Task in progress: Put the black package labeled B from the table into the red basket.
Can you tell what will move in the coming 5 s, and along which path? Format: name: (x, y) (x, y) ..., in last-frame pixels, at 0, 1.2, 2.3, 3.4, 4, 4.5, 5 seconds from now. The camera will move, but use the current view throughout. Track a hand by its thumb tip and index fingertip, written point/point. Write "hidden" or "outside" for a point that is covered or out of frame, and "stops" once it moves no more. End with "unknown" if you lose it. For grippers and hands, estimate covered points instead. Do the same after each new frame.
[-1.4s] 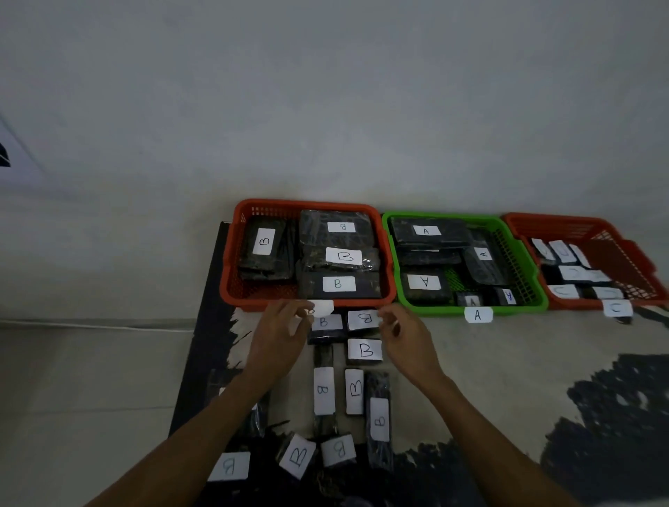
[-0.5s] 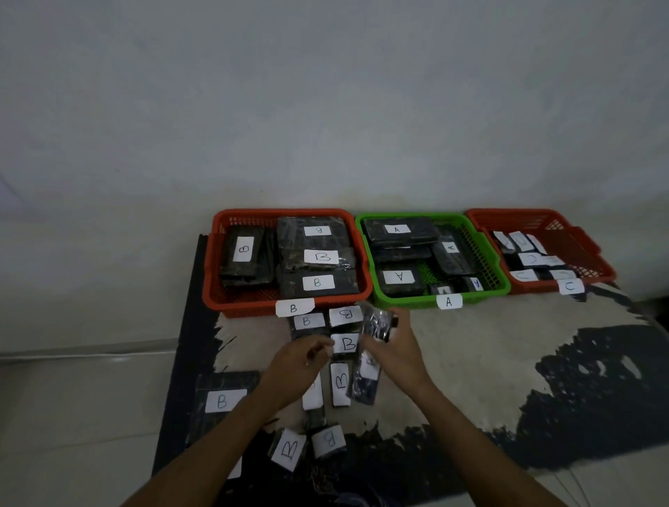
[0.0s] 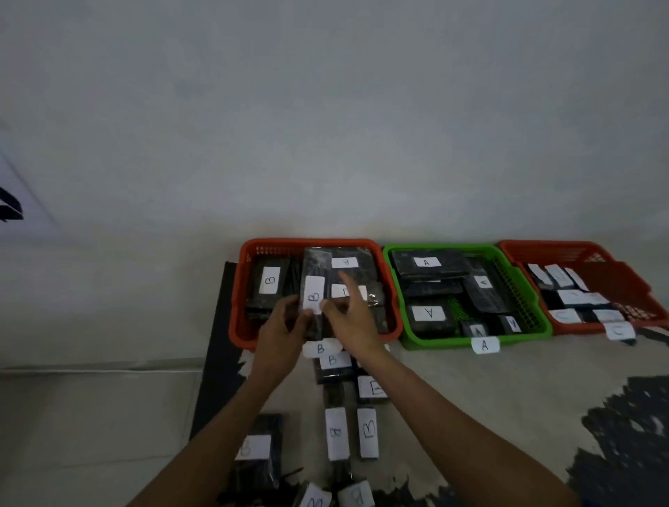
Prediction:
long black package labeled B: (315, 293) (292, 273) stops
long black package with long B label: (337, 433) (337, 433) (337, 433) (339, 420) (305, 316) (284, 283) (258, 276)
left hand: (307, 311)/(306, 298) (286, 284)/(281, 273) (317, 354)/(329, 345) (328, 404)/(338, 405) (258, 316)/(262, 301) (260, 299)/(246, 277) (259, 293)/(243, 274)
right hand: (321, 301)/(341, 270) (312, 274)/(308, 264) (375, 365)/(368, 366) (349, 412)/(349, 403) (313, 315)/(309, 300) (293, 285)/(292, 269) (261, 288)/(259, 270)

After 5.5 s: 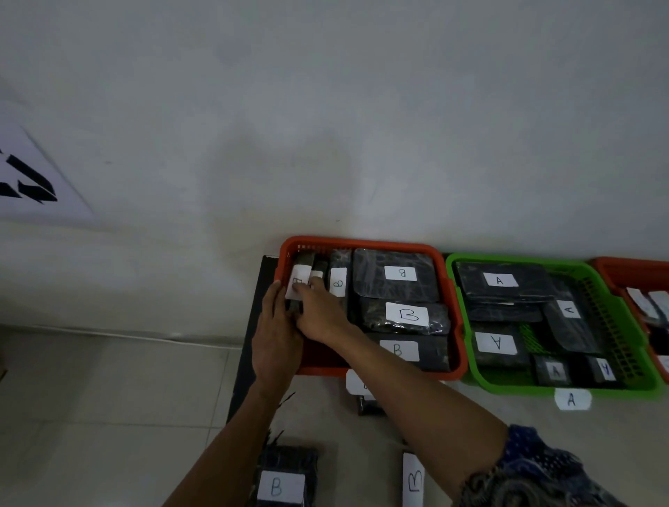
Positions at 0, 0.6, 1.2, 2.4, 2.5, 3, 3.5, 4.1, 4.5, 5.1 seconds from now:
wide flat black package labeled B: (281, 486) (281, 486) (281, 486) (281, 486) (281, 486) (281, 486) (293, 490) (344, 381) (406, 267) (415, 268)
left hand: (297, 315)/(284, 287) (300, 320)/(297, 299) (316, 445)/(335, 428) outside/(356, 478) outside/(356, 471) (363, 427)/(363, 399) (292, 457)/(266, 438) (308, 361)/(305, 332) (359, 343)/(338, 309) (359, 346)/(340, 314)
right hand: (292, 313)/(294, 281) (307, 320)/(304, 292) (402, 470)/(389, 458) (423, 478)/(428, 484) (430, 471)/(441, 475) (392, 436)/(386, 395) (314, 497)/(310, 498) (368, 387)/(379, 335) (425, 280)/(437, 253) (412, 296)/(402, 268)

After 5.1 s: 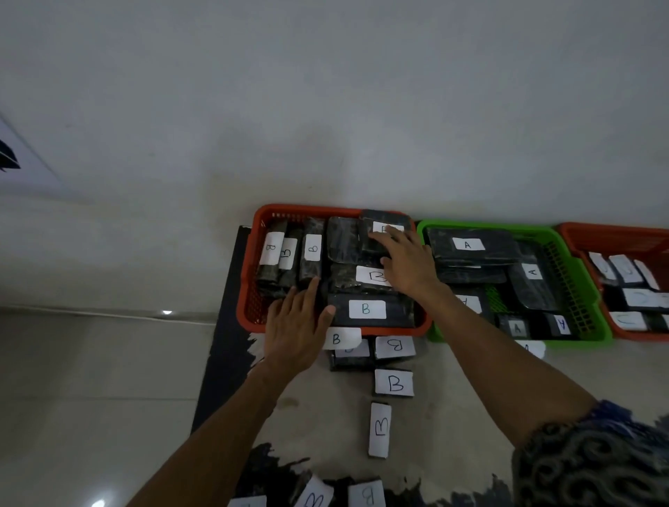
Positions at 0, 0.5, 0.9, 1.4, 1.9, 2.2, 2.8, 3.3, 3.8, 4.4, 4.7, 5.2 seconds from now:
small black block labeled B: (351, 355) (351, 355) (354, 353) (348, 373) (316, 358) (297, 294) (279, 306) (288, 289) (334, 237) (340, 229) stops
left hand: (328, 304)/(311, 276) (336, 345)/(336, 331) (340, 361)/(339, 343) (344, 375)/(322, 370) (301, 359)/(301, 334) (260, 301)/(242, 276) (259, 308)/(239, 280) (261, 306)/(235, 276) (288, 281)/(257, 248) (288, 283)/(260, 248) (280, 300)/(267, 271) (302, 399)/(306, 374)
right hand: (382, 260)/(373, 233) (415, 328)/(413, 328) (386, 373)/(388, 344) (373, 380)/(372, 356) (315, 359)/(327, 323) (310, 291)/(303, 270) (296, 302)/(281, 289) (306, 286)/(293, 270) (338, 250)/(343, 227) (338, 237)/(344, 220) (366, 287)/(355, 279) (391, 408)/(384, 404)

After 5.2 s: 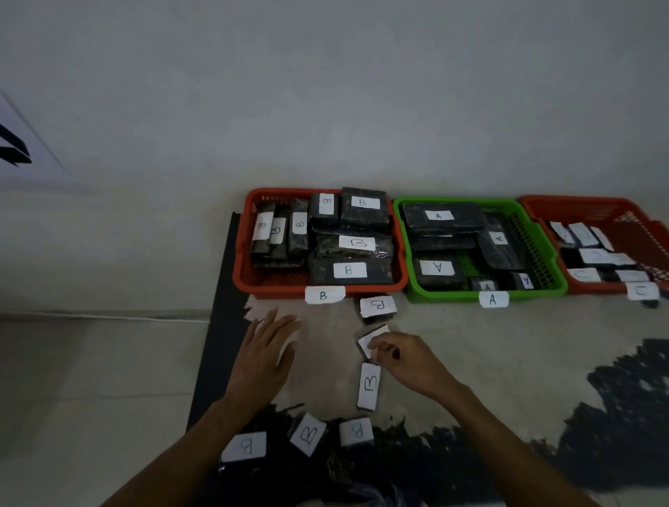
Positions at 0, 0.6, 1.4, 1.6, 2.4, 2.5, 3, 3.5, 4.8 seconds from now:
small black package with bold B label: (373, 341) (372, 343) (319, 292) (320, 250) (275, 279) (272, 283) (272, 278) stops
short narrow package with B label: (368, 386) (368, 386) (368, 386) (368, 386) (368, 386) (368, 386) (368, 386) (368, 386) (352, 398)
left hand: (294, 345)/(297, 327) (294, 362)/(304, 345) (304, 296)/(305, 292) (291, 266)/(294, 261) (258, 265)/(251, 243) (258, 264)/(252, 244) (256, 264)/(258, 247) (286, 324)/(295, 308) (326, 404)/(325, 393)
right hand: (374, 353)/(368, 350) (370, 341)/(382, 334) (325, 289)/(339, 287) (328, 249)/(328, 229) (276, 270)/(282, 266) (279, 273)/(281, 267) (279, 275)/(275, 268) (361, 339)/(353, 339) (340, 438)/(348, 417)

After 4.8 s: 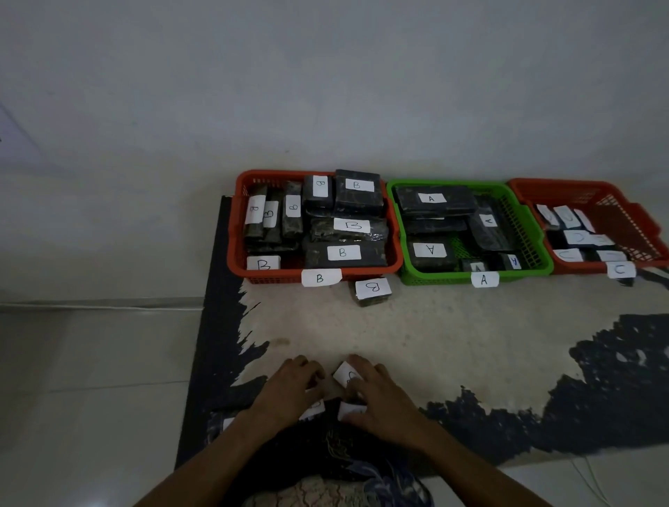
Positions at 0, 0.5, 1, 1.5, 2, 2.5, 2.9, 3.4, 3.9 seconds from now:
small squarish black package labeled B: (351, 411) (354, 371) (313, 279) (290, 259) stops
small black package with square B label: (313, 407) (306, 373) (291, 368) stops
short narrow package with B label: (349, 377) (345, 356) (351, 355) stops
left hand: (324, 384)/(323, 374) (305, 351)/(310, 346) (266, 275)/(271, 260) (260, 263)/(260, 250) (261, 262)/(262, 253) (261, 262)/(263, 256) (269, 270)/(268, 259) (286, 286)/(277, 258) (276, 281)/(275, 257)
right hand: (339, 415)/(346, 396) (344, 378)/(352, 366) (310, 280)/(305, 254) (294, 249)/(288, 246) (285, 260)/(279, 262) (288, 256)/(279, 258) (348, 255)/(341, 255) (364, 283)/(379, 276) (360, 290)/(377, 283)

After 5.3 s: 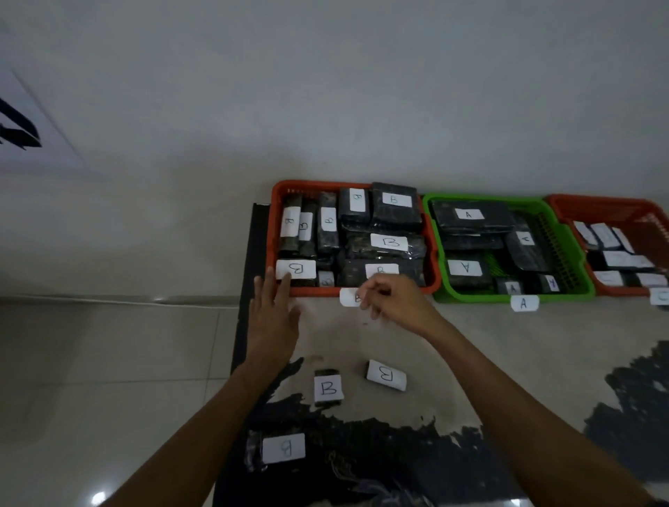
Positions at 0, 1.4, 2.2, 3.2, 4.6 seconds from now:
short narrow package with B label: (387, 375) (333, 261) (323, 268) (330, 260) (306, 211)
left hand: (297, 308)/(284, 273) (288, 286)/(284, 267) (287, 289)/(281, 260) (290, 287)/(286, 260) (285, 265)/(281, 233)
right hand: (364, 292)/(360, 300) (332, 265)/(330, 234) (325, 270)/(324, 250) (335, 245)/(333, 236) (302, 219)/(310, 205)

